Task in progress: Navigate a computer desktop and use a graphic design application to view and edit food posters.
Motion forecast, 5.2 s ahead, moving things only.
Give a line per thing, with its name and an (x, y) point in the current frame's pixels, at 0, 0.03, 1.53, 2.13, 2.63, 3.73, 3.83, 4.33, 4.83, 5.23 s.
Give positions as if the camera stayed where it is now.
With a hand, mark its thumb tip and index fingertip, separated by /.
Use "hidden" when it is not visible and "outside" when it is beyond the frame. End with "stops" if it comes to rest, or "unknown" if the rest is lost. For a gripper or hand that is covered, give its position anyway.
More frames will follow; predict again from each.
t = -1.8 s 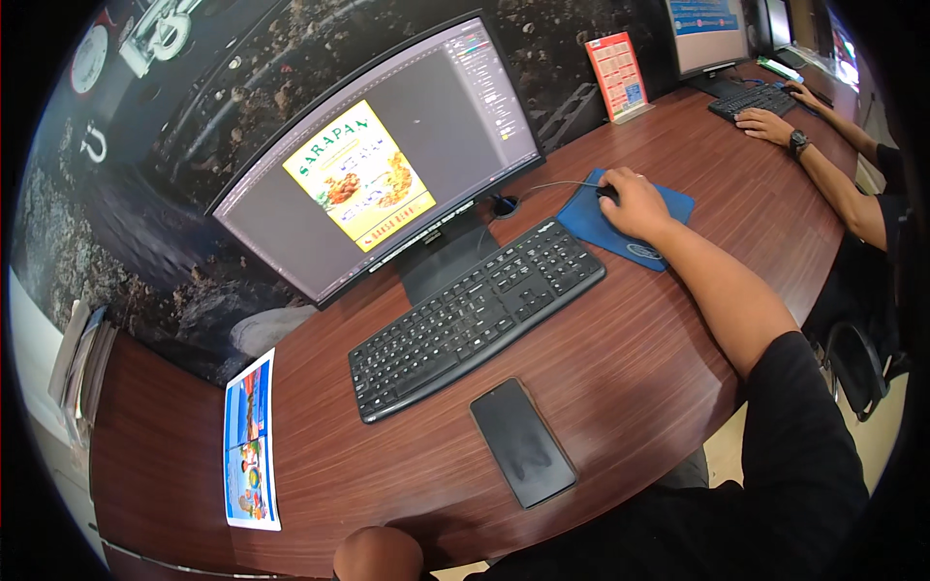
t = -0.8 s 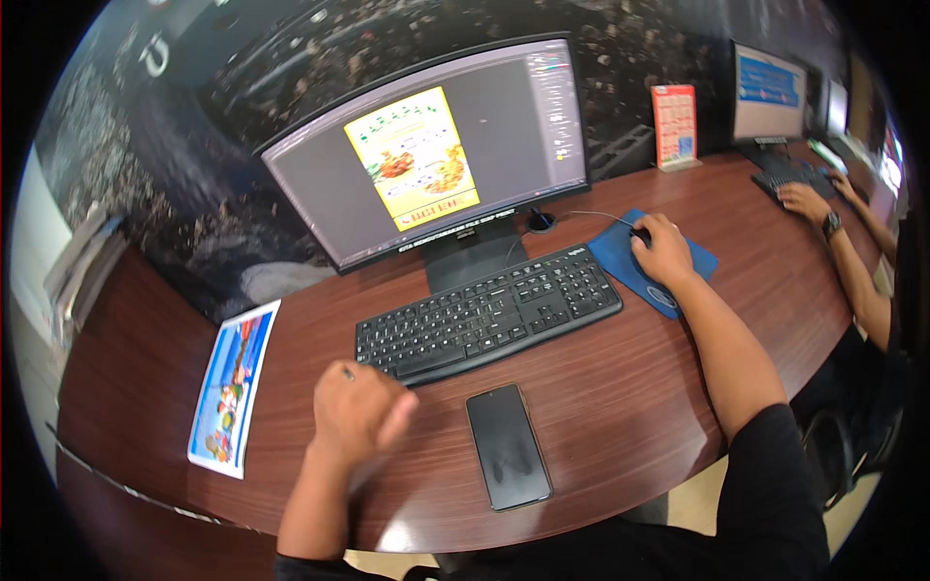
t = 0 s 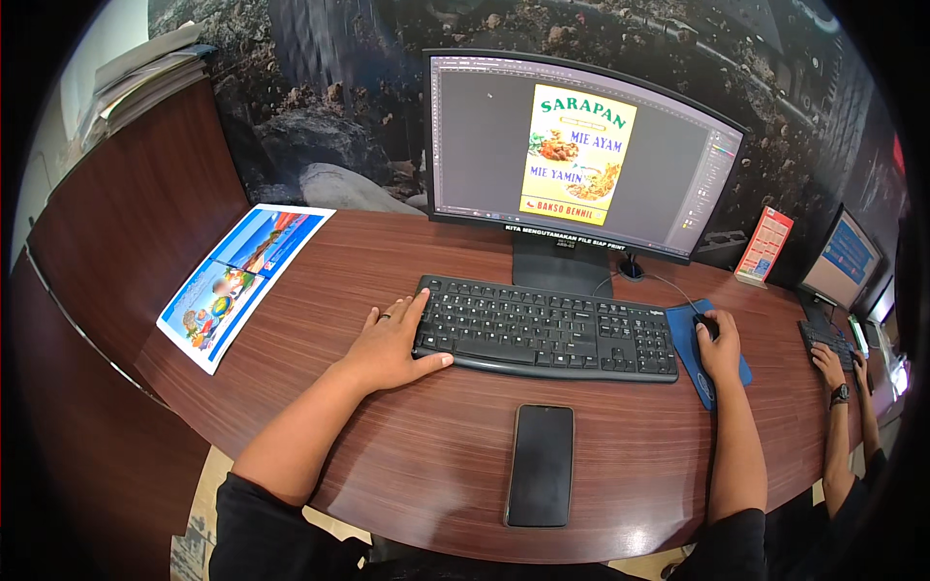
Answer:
left hand: (447, 361)/(418, 292) (447, 362)/(419, 294) (439, 358)/(416, 285) (443, 356)/(420, 286) (444, 354)/(422, 284) (448, 356)/(423, 289) (447, 357)/(422, 291) (447, 353)/(448, 306) (455, 350)/(441, 301) (436, 358)/(408, 321)
right hand: (703, 328)/(709, 318) (703, 328)/(709, 318) (700, 327)/(706, 318) (680, 316)/(687, 289) (653, 326)/(641, 294) (710, 318)/(718, 310) (702, 320)/(711, 311) (702, 327)/(707, 316) stops

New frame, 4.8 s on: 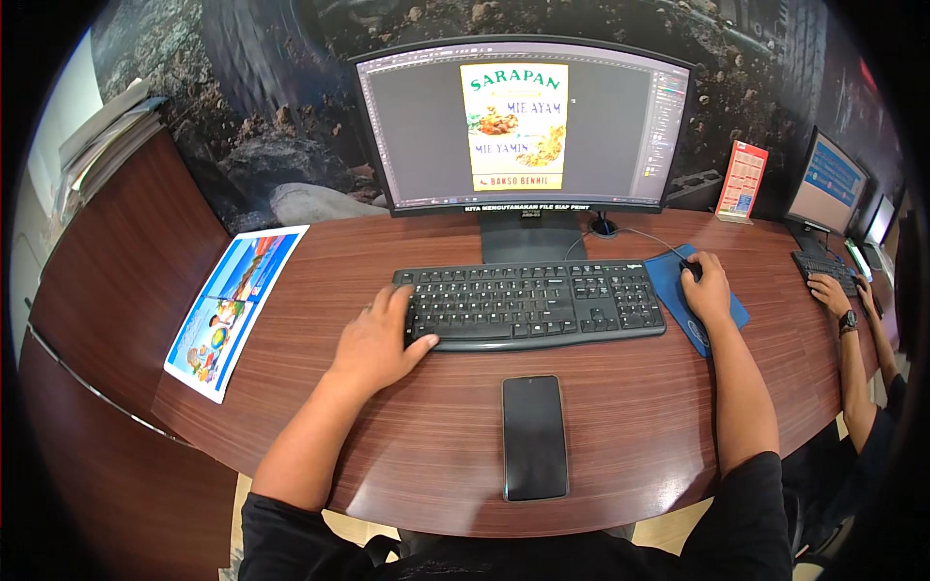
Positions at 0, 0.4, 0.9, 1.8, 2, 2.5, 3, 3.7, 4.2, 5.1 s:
left hand: (433, 338)/(411, 293) (418, 349)/(387, 318) (396, 339)/(378, 318) (417, 344)/(387, 294) stops

